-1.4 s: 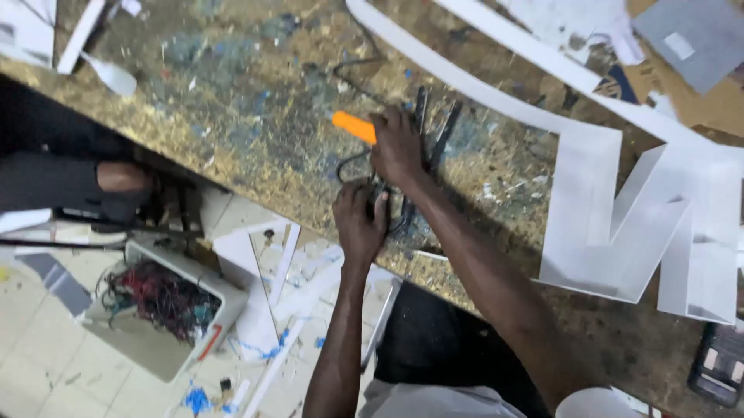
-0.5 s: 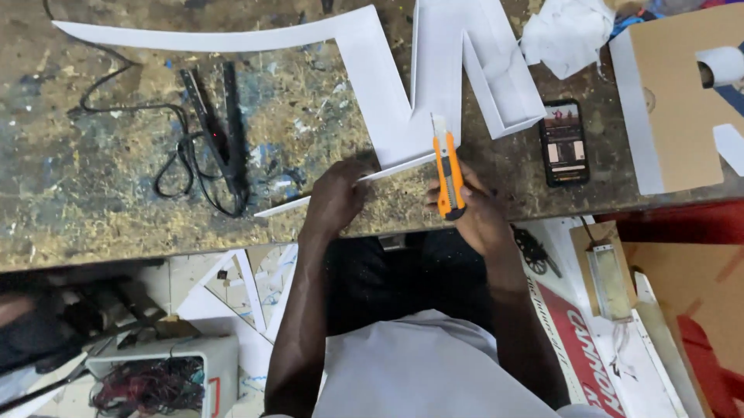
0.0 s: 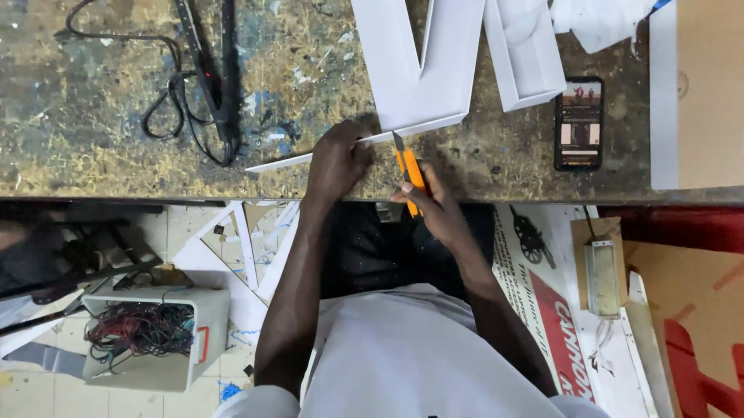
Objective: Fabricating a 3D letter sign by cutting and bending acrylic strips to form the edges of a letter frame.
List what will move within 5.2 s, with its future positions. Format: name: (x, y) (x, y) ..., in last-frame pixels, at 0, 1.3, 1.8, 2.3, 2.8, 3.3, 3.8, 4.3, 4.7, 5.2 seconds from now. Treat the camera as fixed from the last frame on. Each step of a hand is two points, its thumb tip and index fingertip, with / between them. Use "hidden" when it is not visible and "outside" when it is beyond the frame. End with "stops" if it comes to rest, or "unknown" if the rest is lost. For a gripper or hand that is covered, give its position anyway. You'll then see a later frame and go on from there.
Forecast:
orange utility knife: (409, 174) (397, 158) (386, 162) (390, 162) (396, 167) (395, 174) (359, 196) (317, 196) (317, 197) (337, 191)
left hand: (368, 144)/(372, 139) (365, 135)/(369, 128) (368, 139)/(371, 131) (366, 135)/(370, 128) (371, 140)/(371, 134) (367, 135)/(367, 134) (296, 156)/(295, 141) (245, 172)/(234, 152) (252, 169)/(247, 158) (249, 166)/(247, 158)
right hand: (407, 186)/(403, 170) (397, 158)/(394, 145) (379, 149)/(374, 141) (384, 156)/(377, 150) (393, 160)/(383, 155) (391, 157)/(379, 151) (348, 176)/(345, 177) (309, 175)/(311, 176) (302, 176)/(310, 178) (322, 170)/(328, 166)

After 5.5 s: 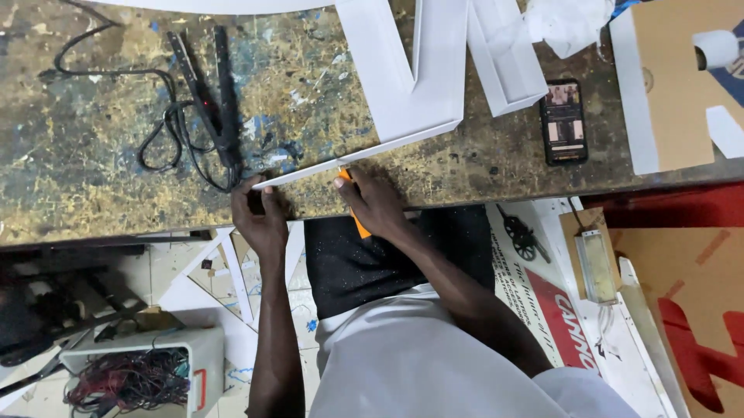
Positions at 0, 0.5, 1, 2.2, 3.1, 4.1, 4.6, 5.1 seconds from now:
orange utility knife: (353, 201) (372, 196) (439, 59) outside outside outside outside outside
white 3D letter frame: (438, 56) (438, 56) (449, 21) (442, 28) stops
left hand: (264, 189)/(260, 183) (295, 191)/(287, 180) (417, 58)/(423, 50) outside outside outside outside outside
right hand: (339, 181)/(340, 177) (363, 173)/(353, 165) (453, 18)/(429, 22) outside outside outside outside outside

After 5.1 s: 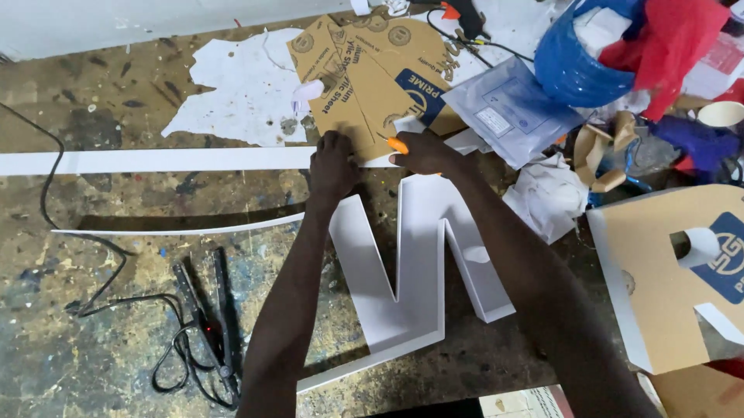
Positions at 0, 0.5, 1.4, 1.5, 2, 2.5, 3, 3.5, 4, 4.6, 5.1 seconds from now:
orange utility knife: (396, 145) (394, 138) (417, 367) (420, 368) (423, 390) outside outside (394, 413) (389, 410) (391, 407) (389, 393)
white 3D letter frame: (418, 255) (418, 255) (424, 274) (422, 271) (421, 265) (425, 282) stops
stack of brown paper-backed acrylic offcuts: (370, 84) (374, 91) (387, 164) stops
left hand: (354, 165)/(348, 151) (358, 163)/(352, 147) (357, 392)/(363, 369) (365, 384)/(365, 365) (376, 374)/(377, 358) (368, 379)/(370, 366) (366, 377)/(369, 369) (366, 386)/(370, 367) (361, 384)/(365, 379) (358, 383)/(366, 378) (364, 378)/(368, 370)
right hand: (387, 158)/(396, 147) (385, 148)/(389, 128) (398, 382)/(393, 345) (400, 380)/(396, 345) (409, 385)/(406, 356) (389, 404)/(383, 384) (380, 405)/(370, 389) (389, 404)/(379, 380) (382, 402)/(380, 398) (382, 402)/(388, 408) (385, 398)/(381, 378)

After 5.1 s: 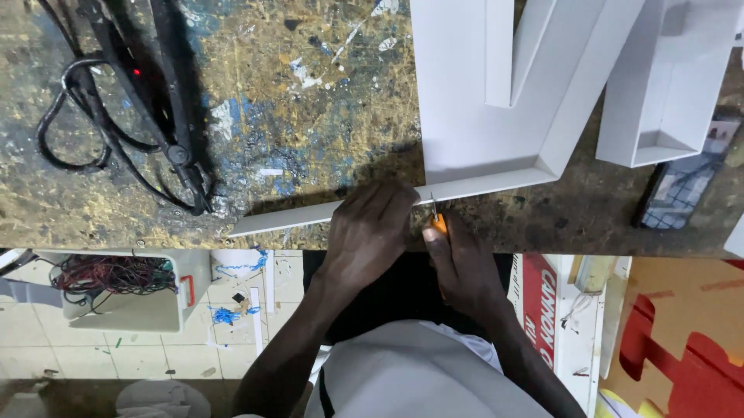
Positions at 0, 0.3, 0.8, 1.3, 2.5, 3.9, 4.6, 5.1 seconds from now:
orange utility knife: (439, 226) (440, 227) (437, 249) (438, 251) (489, 248) outside outside (698, 342)
short white acrylic strip: hidden hidden hidden hidden (365, 198) outside outside outside
left hand: (405, 202)/(416, 192) (398, 199)/(412, 189) (398, 199)/(411, 183) (401, 199)/(406, 183) (439, 265)/(477, 237) outside outside outside/(652, 412)
right hand: (428, 231)/(434, 205) (433, 226)/(434, 201) (425, 227)/(423, 210) (427, 219)/(426, 201) (464, 248)/(470, 242) outside outside (652, 309)/(710, 308)

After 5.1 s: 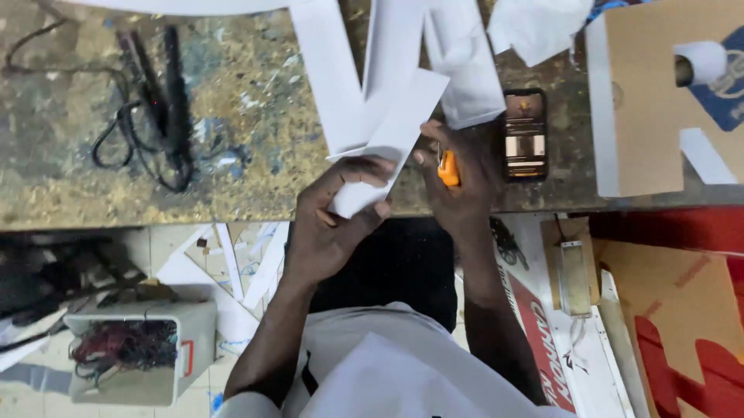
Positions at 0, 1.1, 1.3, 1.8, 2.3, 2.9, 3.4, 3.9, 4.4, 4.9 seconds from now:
orange utility knife: (448, 167) (410, 133) (411, 127) (436, 130) (424, 140) (412, 147) (430, 170) (428, 197) (443, 150) (430, 166)
white 3D letter frame: (393, 58) (390, 47) (395, 48) (377, 34) (305, 87) (283, 109) (288, 120) stops
short white acrylic strip: (389, 144) (399, 88) (392, 90) (421, 91) (402, 103) (377, 107) (390, 140) (370, 142) (376, 139) (403, 136)
left hand: (387, 207)/(384, 179) (353, 84)/(364, 53) (357, 87)/(365, 64) (357, 70)/(353, 58) (311, 142)/(313, 140) (353, 157)/(349, 112) (387, 165)/(385, 117) (388, 161)/(384, 119) (394, 167)/(384, 132) (394, 172)/(385, 139)
right hand: (413, 152)/(425, 130) (398, 107)/(407, 117) (398, 103)/(403, 117) (425, 101)/(432, 114) (404, 117)/(417, 124) (382, 127)/(392, 134) (403, 163)/(417, 140) (415, 172)/(418, 154) (429, 159)/(454, 129) (410, 175)/(424, 153)

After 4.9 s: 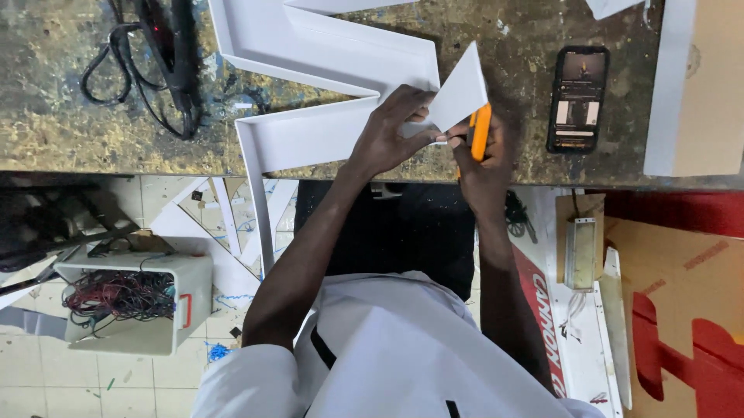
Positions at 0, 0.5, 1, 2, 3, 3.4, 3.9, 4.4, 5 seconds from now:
orange utility knife: (480, 130) (483, 144) (479, 142) (482, 147) (463, 149) (462, 149) (463, 150) (477, 143) (473, 139)
short white acrylic strip: (458, 93) (466, 111) (468, 106) (469, 110) (478, 108) (486, 110) (465, 119) stops
left hand: (440, 134)/(434, 95) (442, 140)/(438, 99) (441, 139)/(438, 100) (433, 136)/(437, 102) (434, 136)/(437, 100) (437, 139)/(436, 102) (428, 128)/(426, 98) (426, 126)/(435, 103) (430, 132)/(432, 103)
right hand: (456, 138)/(475, 114) (451, 147)/(482, 103) (448, 135)/(464, 122) (454, 147)/(472, 133) (438, 147)/(453, 142) (437, 143)/(456, 133) (441, 149)/(459, 139) (438, 135)/(462, 79) (435, 136)/(446, 90)

